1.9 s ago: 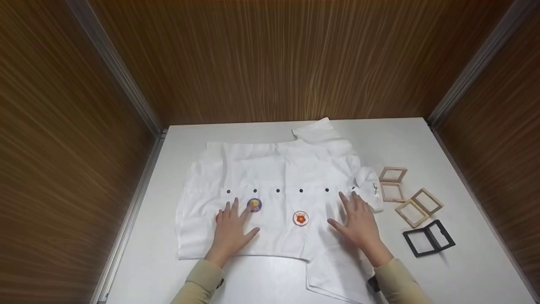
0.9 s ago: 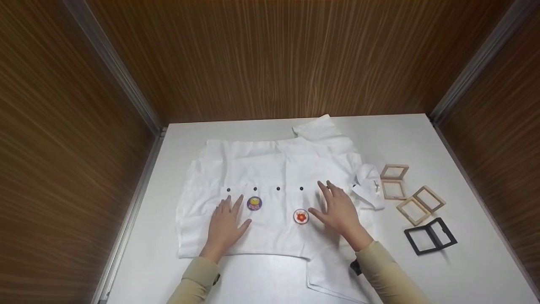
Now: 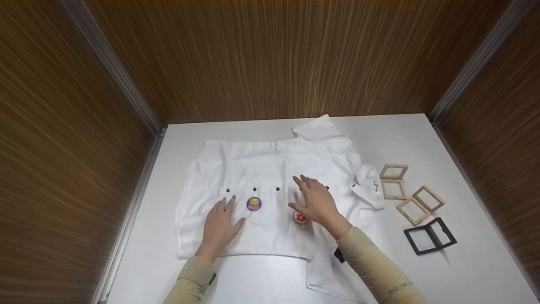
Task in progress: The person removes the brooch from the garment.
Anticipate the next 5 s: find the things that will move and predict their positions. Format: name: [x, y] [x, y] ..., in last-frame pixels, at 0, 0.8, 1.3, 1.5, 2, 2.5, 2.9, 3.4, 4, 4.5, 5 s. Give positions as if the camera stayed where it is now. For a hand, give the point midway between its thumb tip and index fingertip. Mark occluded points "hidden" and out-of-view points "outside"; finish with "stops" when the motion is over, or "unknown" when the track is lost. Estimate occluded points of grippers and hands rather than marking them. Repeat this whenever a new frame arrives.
left hand: [244, 205] [235, 208] [231, 208] [229, 208] [227, 212] [226, 216] stops
right hand: [296, 188] [277, 190] [267, 191] [261, 193] [253, 199] [248, 207] [246, 209] [242, 212] [234, 215] stops

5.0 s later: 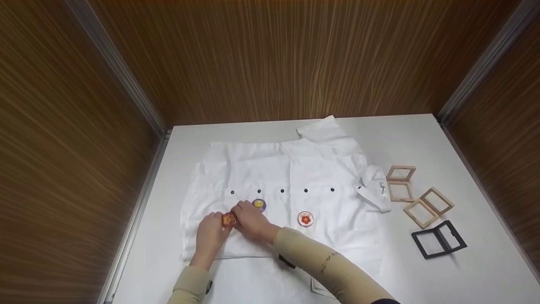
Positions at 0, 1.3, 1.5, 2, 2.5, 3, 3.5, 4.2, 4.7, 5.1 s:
round red brooch with yellow flower: [229, 219] [227, 214] [227, 213] [229, 213] [229, 215] [229, 215] [229, 213] [228, 209] stops
left hand: [232, 221] [231, 215] [231, 214] [232, 214] [232, 214] [232, 215] [232, 212] [232, 209] stops

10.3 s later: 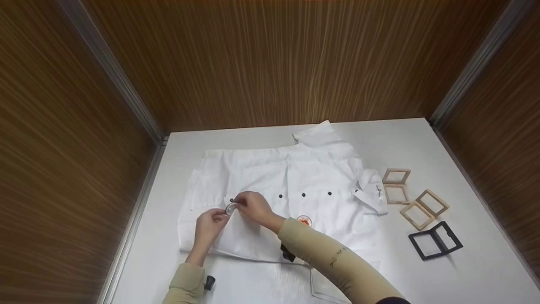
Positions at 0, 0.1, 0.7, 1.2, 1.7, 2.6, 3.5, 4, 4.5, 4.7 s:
left hand: [232, 213] [232, 213] [233, 212] [235, 208] [237, 206] [239, 204] [240, 209] stops

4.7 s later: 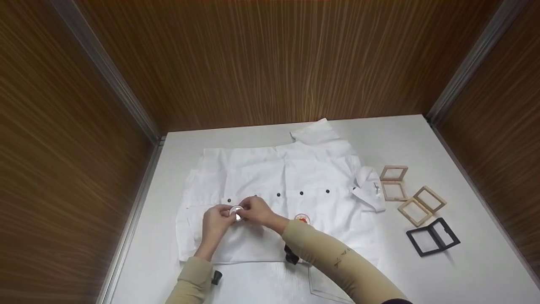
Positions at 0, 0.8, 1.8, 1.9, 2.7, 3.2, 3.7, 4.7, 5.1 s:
round red brooch with yellow flower: [236, 213] [236, 215] [236, 215] [237, 215] [238, 215] [241, 213] [243, 211] [248, 209] [250, 207]
left hand: [238, 210] [238, 211] [239, 212] [239, 211] [240, 211] [241, 210] [243, 210] [247, 205] [250, 206]
right hand: [242, 210] [242, 210] [243, 211] [243, 210] [246, 211] [249, 210] [251, 208] [256, 206] [257, 204]

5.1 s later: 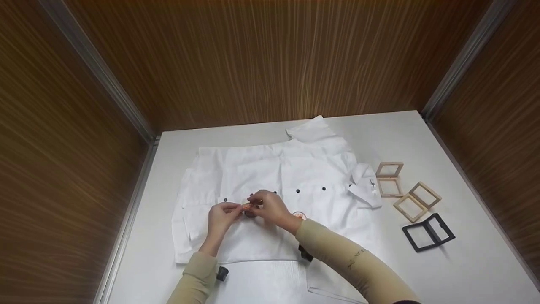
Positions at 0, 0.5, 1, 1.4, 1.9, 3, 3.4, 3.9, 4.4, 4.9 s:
round red brooch with yellow flower: [246, 206] [249, 205] [252, 204] [257, 203] [264, 201] [283, 195] [289, 194] [298, 195] [310, 194] [320, 194]
left hand: [246, 205] [249, 203] [253, 202] [256, 200] [263, 197] [273, 193] [277, 195] [280, 196] [286, 197] [290, 199]
right hand: [254, 203] [259, 201] [264, 198] [265, 196] [272, 195] [290, 188] [298, 188] [308, 189] [319, 188] [330, 188]

